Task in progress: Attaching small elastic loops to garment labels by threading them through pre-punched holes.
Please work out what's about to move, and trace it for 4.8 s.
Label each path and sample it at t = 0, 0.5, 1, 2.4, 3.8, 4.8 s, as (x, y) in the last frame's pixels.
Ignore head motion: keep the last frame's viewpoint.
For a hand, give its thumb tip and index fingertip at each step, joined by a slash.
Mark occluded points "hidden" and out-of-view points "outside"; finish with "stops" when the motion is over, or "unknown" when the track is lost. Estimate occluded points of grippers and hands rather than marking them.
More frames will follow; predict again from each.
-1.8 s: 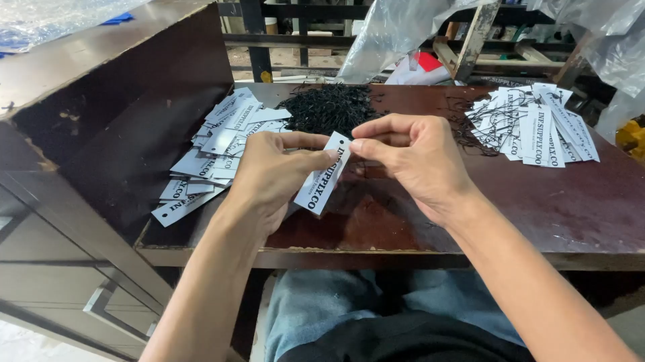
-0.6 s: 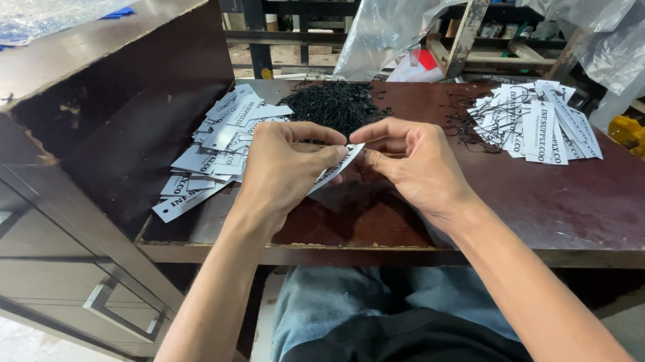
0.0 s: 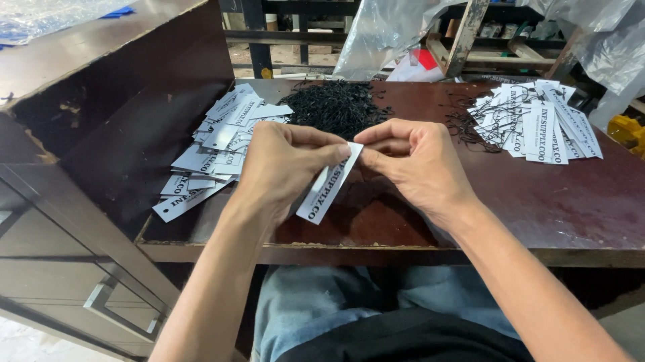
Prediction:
white garment label: (330, 183) (337, 146) (343, 111) (447, 70) (560, 110) (560, 110)
left hand: (349, 157)/(350, 147) (329, 123)/(338, 117) (314, 104)/(317, 96) (306, 142)/(306, 145) (245, 149)/(245, 135) (303, 140)/(300, 126)
right hand: (351, 155)/(353, 139) (345, 145)/(338, 158) (329, 172)/(328, 171) (445, 122)/(444, 113) (443, 131)/(442, 128) (365, 148)/(357, 146)

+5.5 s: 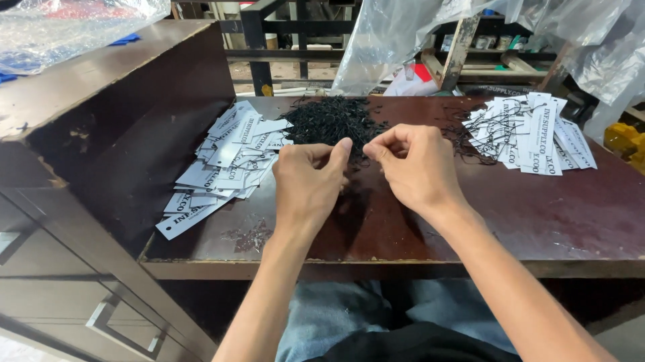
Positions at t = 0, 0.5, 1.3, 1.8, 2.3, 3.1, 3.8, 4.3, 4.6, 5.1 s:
black elastic loop: (361, 158) (358, 155) (343, 155) (336, 168) (326, 173) (348, 125) (368, 157) (341, 169) (340, 171) (341, 166)
left hand: (344, 144)/(350, 157) (348, 152)/(347, 142) (345, 145)/(336, 135) (311, 128)/(298, 121) (282, 124)/(272, 121) (280, 126)/(278, 131) (262, 137)/(240, 123) (257, 126)/(244, 122) (240, 127)/(238, 122) (262, 134)/(258, 112)
right hand: (370, 145)/(369, 147) (366, 163)/(362, 147) (336, 163)/(343, 143) (367, 188)/(358, 174) (379, 215)/(369, 205) (425, 149)/(410, 120) (375, 158)/(373, 147) (350, 172)/(345, 157) (351, 177)/(344, 166) (354, 166)/(347, 159)

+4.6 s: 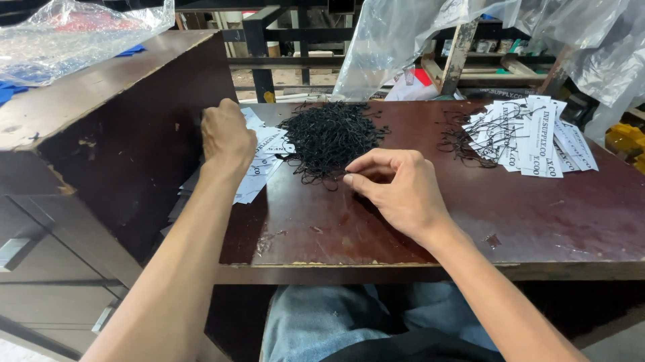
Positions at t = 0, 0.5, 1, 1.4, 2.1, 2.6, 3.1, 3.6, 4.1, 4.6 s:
white garment label: hidden (258, 140) (316, 179) (327, 175) (335, 178) (341, 182) (331, 187) (314, 164) (347, 150) (390, 130)
black elastic loop: (340, 177) (341, 172) (342, 174) (344, 172) (356, 171) (360, 171) (350, 156) (341, 140) (331, 122) (373, 104)
left hand: (243, 135)/(241, 129) (264, 141)/(260, 120) (319, 176)/(320, 163) (345, 169)/(339, 160) (341, 176)/(345, 167) (348, 172)/(355, 162) (340, 159)/(346, 151) (317, 132)/(310, 126) (288, 133)/(280, 130) (261, 152)/(256, 144)
right hand: (351, 182)/(344, 171) (354, 172)/(347, 165) (347, 174)/(345, 170) (348, 172)/(342, 168) (352, 165)/(346, 165) (358, 163)/(351, 161) (347, 163)/(347, 157) (315, 188)/(323, 191) (355, 180)/(355, 174) (396, 162)/(394, 158)

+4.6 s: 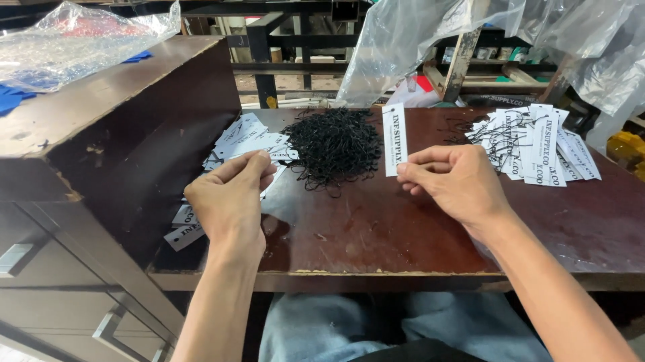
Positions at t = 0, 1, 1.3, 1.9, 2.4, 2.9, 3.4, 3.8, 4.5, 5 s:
white garment label: (395, 140) (558, 149) stops
black elastic loop: hidden hidden hidden hidden (369, 170) (361, 178) (362, 181) (380, 188) (361, 168) (355, 178)
left hand: (266, 159)/(261, 152) (301, 169)/(306, 176) (307, 177)/(314, 178) (313, 174)/(316, 164) (362, 153)/(369, 170) (354, 143)/(350, 147) (294, 131)/(292, 133) (303, 143)/(298, 143) (348, 164)/(347, 152) (250, 151)/(243, 143)
right hand: (400, 171)/(398, 166) (559, 148)/(564, 154) (456, 149)/(457, 150) (375, 168)/(371, 165) (372, 170)/(370, 168) (362, 181)/(364, 177) (387, 197)/(390, 197) (400, 189)/(395, 180) (361, 164)/(360, 165) (364, 170)/(363, 163)

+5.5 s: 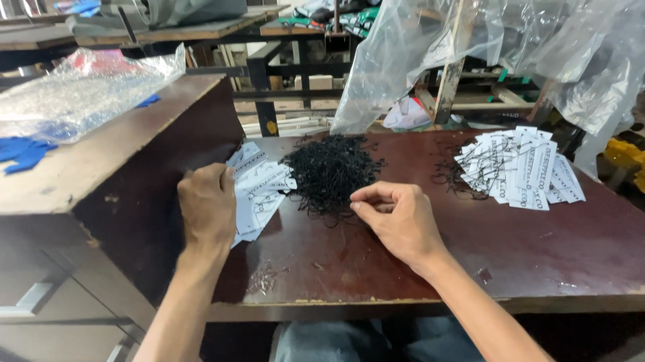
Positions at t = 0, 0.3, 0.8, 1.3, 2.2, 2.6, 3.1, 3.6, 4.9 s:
white garment label: hidden (290, 162) (336, 171) (340, 172) (339, 172) (352, 178) (364, 176) (349, 174) (375, 192)
left hand: (230, 173)/(231, 172) (281, 184)/(282, 171) (331, 201)/(329, 183) (331, 200)/(326, 182) (327, 198)/(326, 187) (337, 200)/(335, 194) (348, 199)/(350, 196) (348, 197)/(349, 196) (328, 191)/(331, 190)
right hand: (357, 206)/(352, 199) (354, 203)/(348, 195) (349, 196)/(350, 195) (352, 201)/(350, 201) (353, 202)/(354, 203) (347, 204)/(349, 210) (353, 204)/(344, 204) (347, 203)/(344, 207) (378, 193)/(375, 193)

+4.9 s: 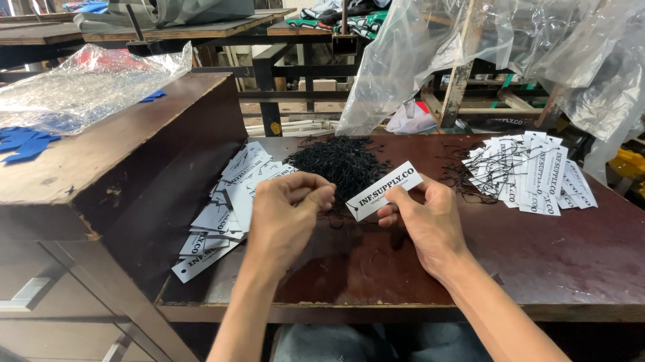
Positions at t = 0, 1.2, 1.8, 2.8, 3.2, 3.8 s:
white garment label: (384, 191) (400, 180) (471, 126) (529, 176) stops
black elastic loop: (343, 203) (349, 176) (429, 118) hidden hidden hidden
left hand: (335, 189)/(338, 189) (240, 179)/(240, 181) (264, 206)/(258, 203) (247, 196)/(252, 207) (262, 191)/(270, 201) (357, 187)/(364, 203)
right hand: (386, 193)/(383, 193) (398, 186)/(400, 188) (468, 138)/(481, 137) (485, 152)/(488, 145) (366, 198)/(366, 209) (371, 188)/(375, 191)

